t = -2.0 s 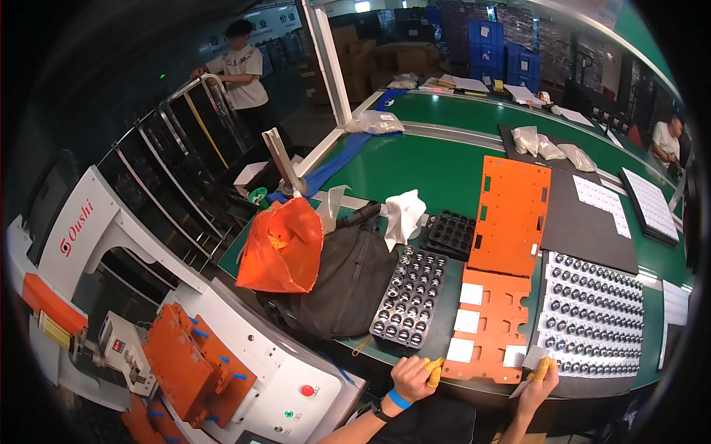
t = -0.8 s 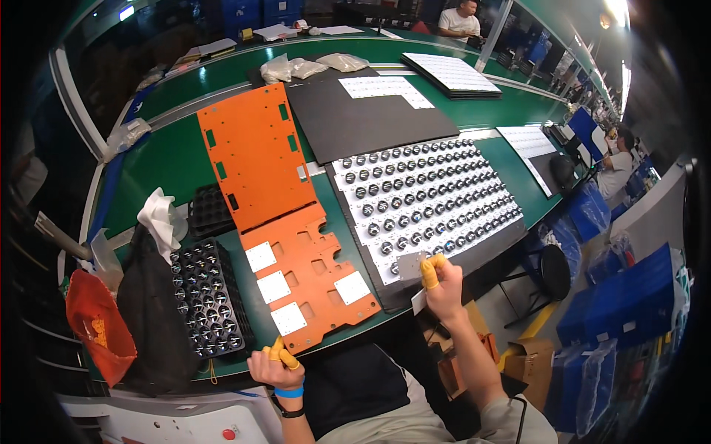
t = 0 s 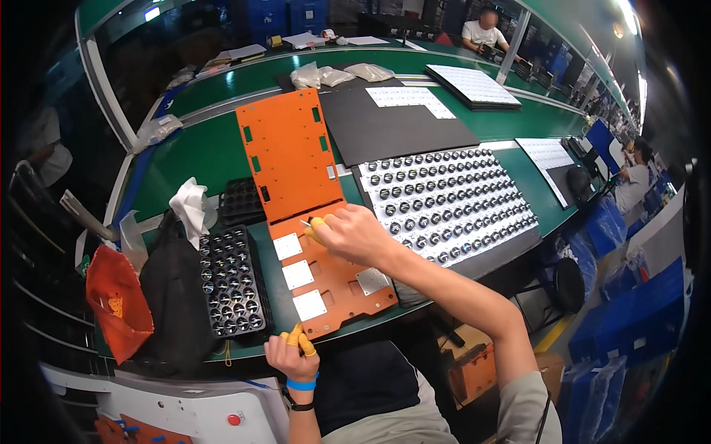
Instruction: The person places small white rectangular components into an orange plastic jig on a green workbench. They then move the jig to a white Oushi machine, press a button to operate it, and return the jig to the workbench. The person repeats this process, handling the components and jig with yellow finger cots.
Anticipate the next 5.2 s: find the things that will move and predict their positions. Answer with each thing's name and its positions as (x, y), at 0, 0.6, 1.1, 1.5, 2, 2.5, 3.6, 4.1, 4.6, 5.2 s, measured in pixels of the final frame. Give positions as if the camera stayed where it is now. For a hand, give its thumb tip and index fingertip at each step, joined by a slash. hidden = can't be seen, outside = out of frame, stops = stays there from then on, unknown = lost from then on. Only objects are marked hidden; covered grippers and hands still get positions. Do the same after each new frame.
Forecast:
white square component with black lens: (308, 224) (306, 248) (306, 266) stops
white square component with black lens: hidden hidden hidden (341, 253) (491, 260) (515, 247) (535, 237) (537, 234) stops
left hand: (303, 330)/(298, 331) (311, 327)/(308, 325) (286, 323)/(281, 320) (291, 321)/(284, 319) (290, 324)/(283, 325) (287, 327)/(282, 327) (291, 333)/(288, 329) (290, 333)/(286, 327) (293, 333)/(289, 328) (305, 324)/(296, 323)
right hand: (318, 233)/(327, 231) (307, 272)/(312, 267) (316, 256)/(323, 248) (341, 262)/(343, 249) (488, 266)/(495, 254) (514, 253)/(518, 242) (533, 237)/(540, 236) (535, 234)/(541, 232) (422, 264)/(429, 250) (303, 270)/(317, 258)

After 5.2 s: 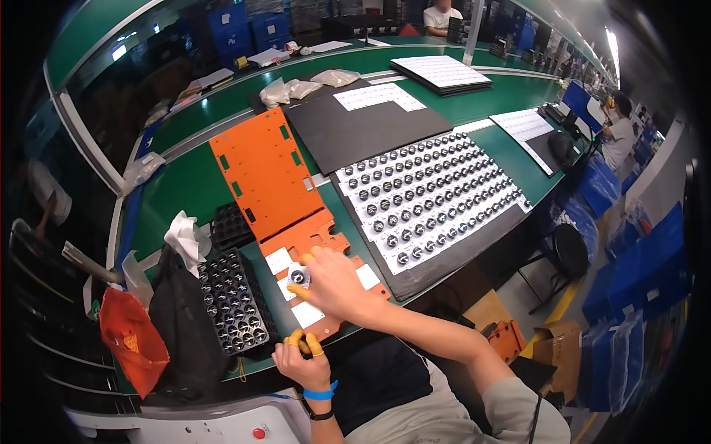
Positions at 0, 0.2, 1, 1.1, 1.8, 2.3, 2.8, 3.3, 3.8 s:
white square component with black lens: (298, 276) (298, 274) (516, 215) (514, 213) (524, 208) stops
left hand: (308, 332)/(300, 333) (305, 333)/(298, 334) (295, 338)/(287, 336) (294, 338)/(286, 336) (294, 339)/(285, 335) (295, 340)/(286, 337) (302, 338)/(294, 336) stops
right hand: (297, 282)/(308, 269) (295, 281)/(306, 270) (515, 221)/(514, 209) (513, 221)/(512, 208) (518, 213)/(524, 204) (518, 211)/(531, 196) (514, 207)/(531, 189) (363, 279)/(382, 276) (370, 285)/(369, 279)

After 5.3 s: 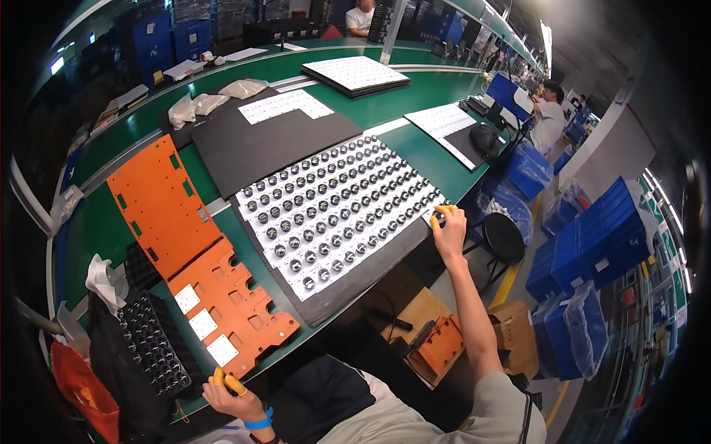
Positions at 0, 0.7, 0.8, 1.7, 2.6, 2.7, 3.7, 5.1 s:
white square component with black lens: (203, 324) (203, 324) (203, 324) (203, 324) (203, 324) (203, 324) (433, 219) hidden
white square component with black lens: (222, 351) (222, 351) (222, 351) (217, 364) (243, 322) (244, 320) (245, 323) (400, 252)
left hand: (225, 374)/(219, 370) (228, 373)/(221, 369) (228, 371)/(221, 369) (223, 358)/(218, 362) (238, 327)/(237, 339) (238, 327)/(237, 339) (241, 331)/(238, 340) (252, 333)/(252, 322)
right hand: (434, 219)/(438, 209) (428, 214)/(435, 201) (397, 231)/(401, 216) (195, 322)/(199, 323) (428, 224)/(433, 229) (428, 224)/(434, 228) (423, 221)/(434, 213) (394, 253)/(403, 245)

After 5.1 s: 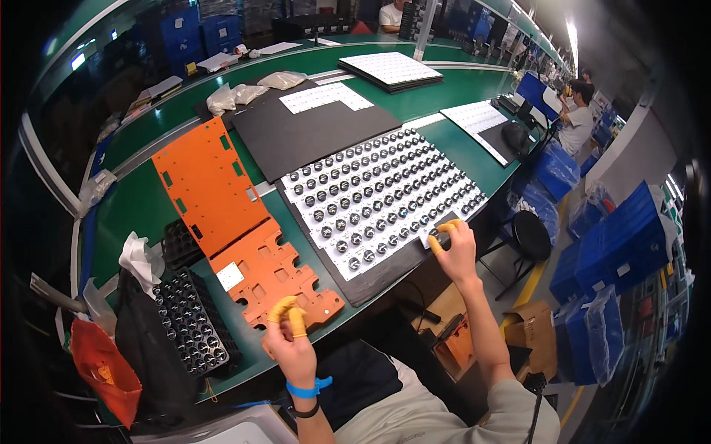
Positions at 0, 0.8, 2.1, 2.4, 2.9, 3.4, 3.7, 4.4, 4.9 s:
white square component with black lens: (440, 236) (458, 223) (459, 216) stops
white square component with black lens: (230, 276) (230, 276) (221, 279) (306, 263) (436, 231) (447, 229) (449, 227) stops
left hand: (295, 310)/(296, 300) (304, 317)/(299, 303) (307, 327)/(304, 320) (307, 322)/(302, 323) (318, 323)/(305, 334) (312, 319)/(302, 332) (311, 320)/(301, 334) (317, 320)/(305, 334) (319, 316)/(308, 329)
right hand: (432, 240)/(441, 232) (455, 223)/(464, 219) (223, 284)/(230, 274) (227, 274)/(236, 273) (443, 229)/(444, 234) (447, 229)/(456, 221) (445, 229)/(453, 218) (445, 222)/(451, 208) (258, 204)/(267, 168)

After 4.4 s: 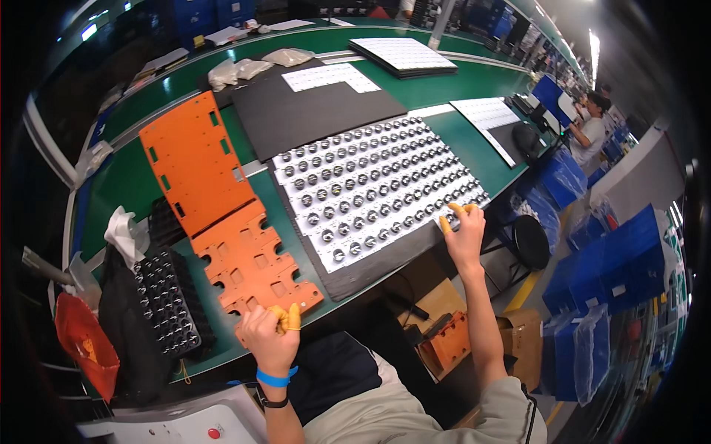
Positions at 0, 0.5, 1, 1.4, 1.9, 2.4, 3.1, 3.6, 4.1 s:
orange hinged plastic jig: (224, 219) (224, 219) (254, 249) (254, 259) (253, 254) (232, 211) (229, 231) stops
bunch of flat white square plates: (300, 80) (300, 80) (300, 80) (300, 80) (300, 80) (300, 80) (300, 80) (298, 78) (288, 94)
left hand: (296, 309)/(283, 323) (299, 306)/(286, 318) (298, 303)/(288, 307) (314, 313)/(304, 308) (281, 319)/(257, 307) (281, 318)/(259, 308) (275, 333)/(261, 320) (256, 321)/(245, 300) (251, 314)/(240, 289)
right hand: (444, 220)/(452, 205) (247, 183)/(259, 145) (260, 226)/(252, 200) (309, 283)/(295, 268) (266, 223)/(263, 203) (223, 165)/(235, 155) (278, 113)/(287, 112) (283, 92)/(302, 75) (276, 111)/(286, 97)

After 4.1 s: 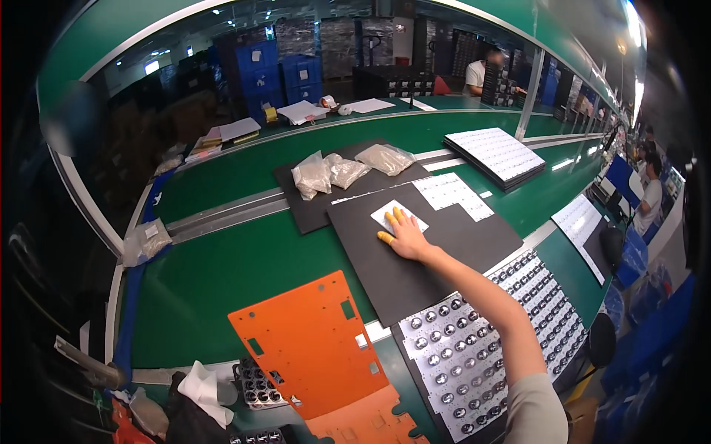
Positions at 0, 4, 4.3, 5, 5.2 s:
bunch of flat white square plates: (398, 219) (384, 245) (376, 251) (373, 247) (380, 250)
right hand: (380, 235)/(388, 214) (387, 253)/(392, 247) (386, 253)/(381, 240) (386, 243)/(384, 237) (391, 239)/(389, 232)

